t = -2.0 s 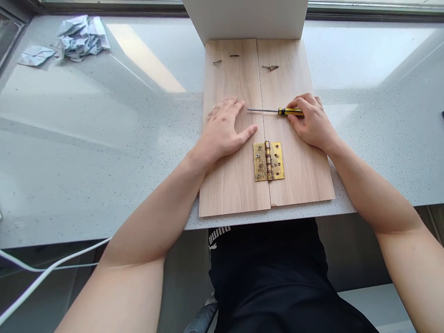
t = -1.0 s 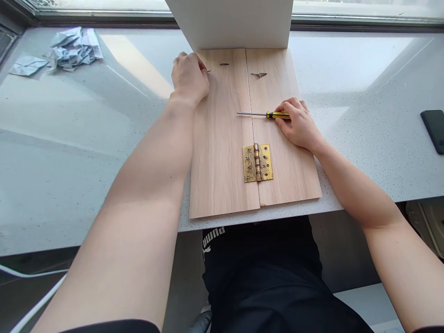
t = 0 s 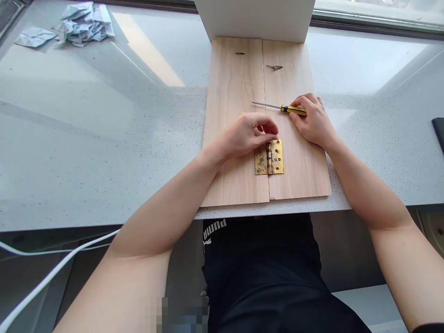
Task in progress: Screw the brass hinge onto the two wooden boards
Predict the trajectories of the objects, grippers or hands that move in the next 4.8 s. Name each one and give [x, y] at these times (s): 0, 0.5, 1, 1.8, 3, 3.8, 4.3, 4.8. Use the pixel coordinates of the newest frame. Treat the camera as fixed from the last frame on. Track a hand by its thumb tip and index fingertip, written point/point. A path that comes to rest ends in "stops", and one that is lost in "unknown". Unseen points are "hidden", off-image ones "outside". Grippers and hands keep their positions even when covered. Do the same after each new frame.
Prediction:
yellow and black screwdriver: [283, 108] [284, 109] [288, 102] [314, 102] [272, 95] [275, 101] [277, 103] [274, 102]
small metal screw: [278, 140] [280, 141] [281, 141] [280, 141] [275, 141] [275, 141] [270, 142] [268, 142]
left hand: [275, 136]/[275, 137] [277, 140]/[278, 141] [276, 142]/[279, 142] [278, 145]/[277, 134] [277, 144]/[276, 133] [280, 147]/[275, 134] [267, 111]/[257, 106] [264, 111]/[252, 107]
right hand: [291, 116]/[289, 111] [291, 115]/[290, 110] [293, 106]/[293, 103] [323, 91]/[320, 75] [286, 104]/[266, 78] [290, 87]/[265, 72] [286, 91]/[294, 82] [288, 94]/[264, 85]

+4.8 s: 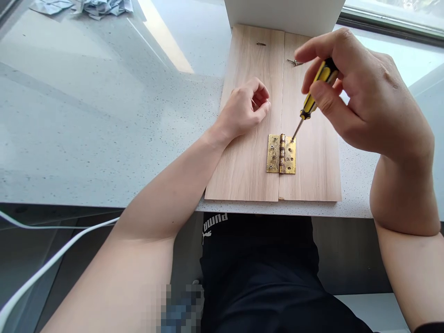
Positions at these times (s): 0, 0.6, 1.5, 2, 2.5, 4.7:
yellow and black screwdriver: [314, 97] [313, 100] [314, 101] [314, 102] [315, 107] hidden
right hand: [316, 91]/[293, 79] [295, 98]/[283, 67] [318, 97]/[290, 76] [323, 93]/[293, 81] [322, 89]/[304, 86] unknown

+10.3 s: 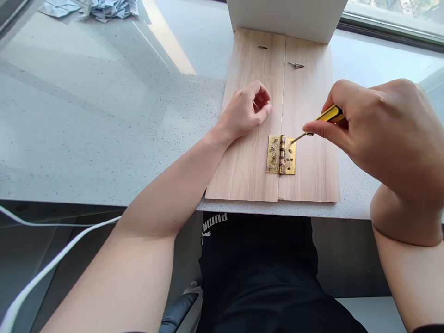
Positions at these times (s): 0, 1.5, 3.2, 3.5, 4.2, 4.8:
right hand: [308, 126]/[328, 129] [306, 110]/[331, 123] [317, 114]/[315, 113] unknown

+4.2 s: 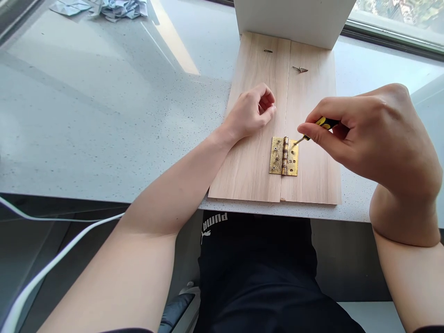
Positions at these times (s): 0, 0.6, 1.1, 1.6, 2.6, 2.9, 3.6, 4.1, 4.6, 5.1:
yellow and black screwdriver: [316, 130] [319, 122] [313, 122] [314, 121] [317, 120] [319, 122] [317, 122] [315, 122] [317, 121] [321, 120]
right hand: [299, 126]/[305, 139] [316, 123]/[333, 133] [306, 118]/[308, 125] unknown

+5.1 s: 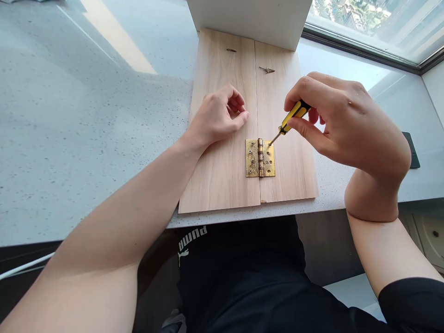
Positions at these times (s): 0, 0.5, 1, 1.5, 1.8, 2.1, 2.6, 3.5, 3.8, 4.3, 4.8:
left hand: [256, 118]/[242, 109] [255, 118]/[241, 110] [252, 117]/[239, 109] [249, 116]/[239, 110] [243, 115]/[240, 108] [242, 115]/[240, 108] [246, 119]/[241, 108] [250, 121]/[241, 110] stops
right hand: [289, 124]/[289, 122] [274, 122]/[288, 125] [285, 121]/[283, 123] [280, 118]/[281, 122] [265, 119]/[270, 118] [265, 109]/[272, 110] [274, 119]/[279, 122] [273, 118]/[276, 118] [270, 103]/[272, 107] [281, 128]/[277, 124] [264, 126]/[295, 123]

